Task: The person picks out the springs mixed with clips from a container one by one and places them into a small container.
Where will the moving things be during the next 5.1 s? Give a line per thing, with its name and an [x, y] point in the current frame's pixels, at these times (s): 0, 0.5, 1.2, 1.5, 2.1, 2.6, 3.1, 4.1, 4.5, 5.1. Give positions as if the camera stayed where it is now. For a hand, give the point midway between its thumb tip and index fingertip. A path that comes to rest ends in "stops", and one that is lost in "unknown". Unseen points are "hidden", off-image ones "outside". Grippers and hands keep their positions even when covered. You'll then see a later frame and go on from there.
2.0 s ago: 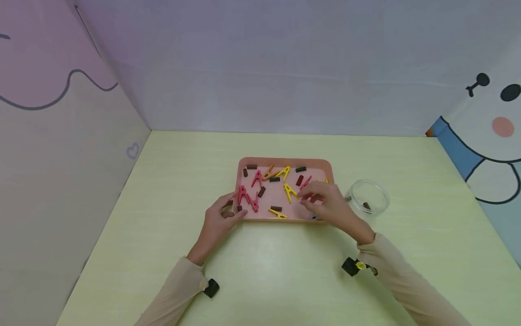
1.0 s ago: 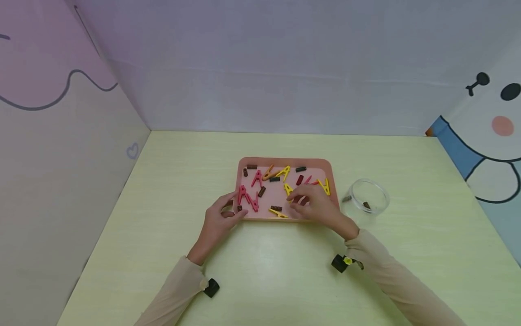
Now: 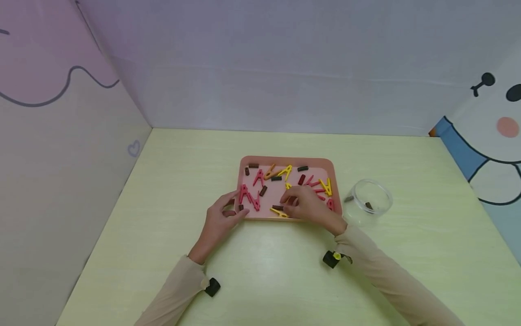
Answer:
dark brown coil spring: [278, 207] [277, 206] [279, 205] [283, 203] [287, 203] [291, 203] [297, 203] [310, 201] [317, 201] [327, 197]
right hand: [280, 207] [276, 209] [277, 207] [281, 208] [284, 208] [289, 207] [296, 206] [311, 205] [318, 205] [329, 201]

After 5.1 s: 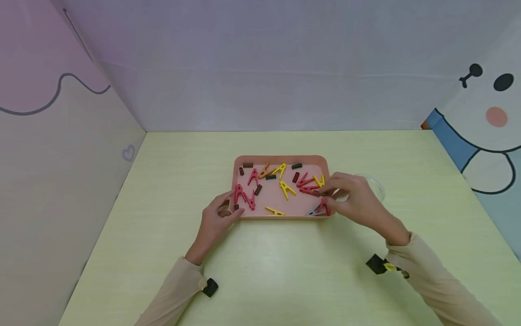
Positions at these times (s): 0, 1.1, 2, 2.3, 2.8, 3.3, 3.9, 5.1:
dark brown coil spring: [318, 193] [341, 184] [358, 181] [361, 182] [360, 183] [358, 195] stops
right hand: [321, 197] [344, 189] [360, 185] [363, 186] [363, 186] [362, 186] [357, 182] [330, 178]

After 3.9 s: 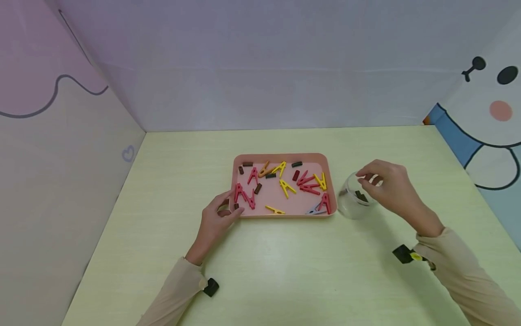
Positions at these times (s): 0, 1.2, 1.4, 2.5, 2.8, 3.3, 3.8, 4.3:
right hand: [357, 179] [329, 176] [325, 175] [309, 175] [304, 171] [299, 171] [293, 172] [291, 175]

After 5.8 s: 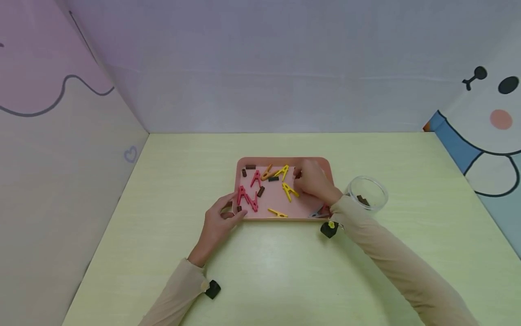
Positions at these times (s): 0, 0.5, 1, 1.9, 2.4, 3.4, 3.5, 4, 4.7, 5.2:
dark red coil spring: [298, 176] [300, 169] [301, 169] [302, 172] [305, 172] [315, 173] [316, 174] [322, 173] [333, 174] [339, 174]
right hand: [294, 180] [296, 171] [296, 170] [297, 173] [299, 174] [310, 177] [312, 178] [318, 180] [330, 180] [336, 180]

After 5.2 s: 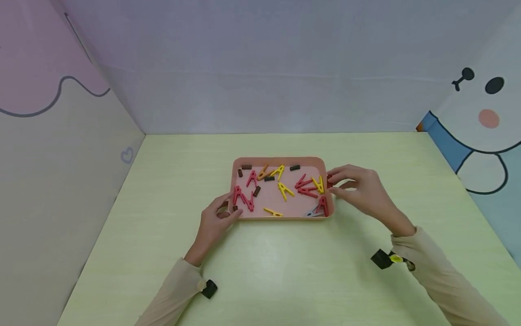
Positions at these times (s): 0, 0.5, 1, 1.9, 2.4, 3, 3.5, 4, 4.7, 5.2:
dark red coil spring: [330, 181] [339, 180] [347, 181] [354, 187] [352, 189] [345, 203] stops
right hand: [328, 186] [336, 186] [345, 187] [351, 192] [349, 195] [350, 193] [350, 188] [340, 185] [319, 185] [303, 187]

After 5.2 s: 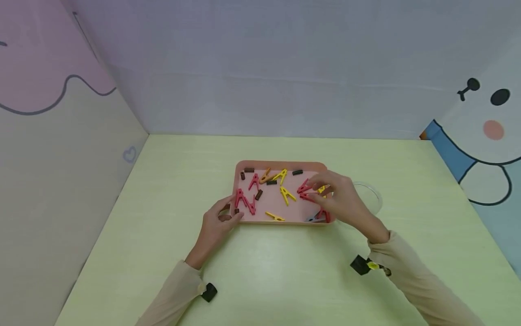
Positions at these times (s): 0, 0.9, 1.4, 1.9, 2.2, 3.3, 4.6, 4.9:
right hand: [306, 192] [285, 191] [275, 192] [269, 193] [266, 195] [259, 196] [262, 196] [265, 196]

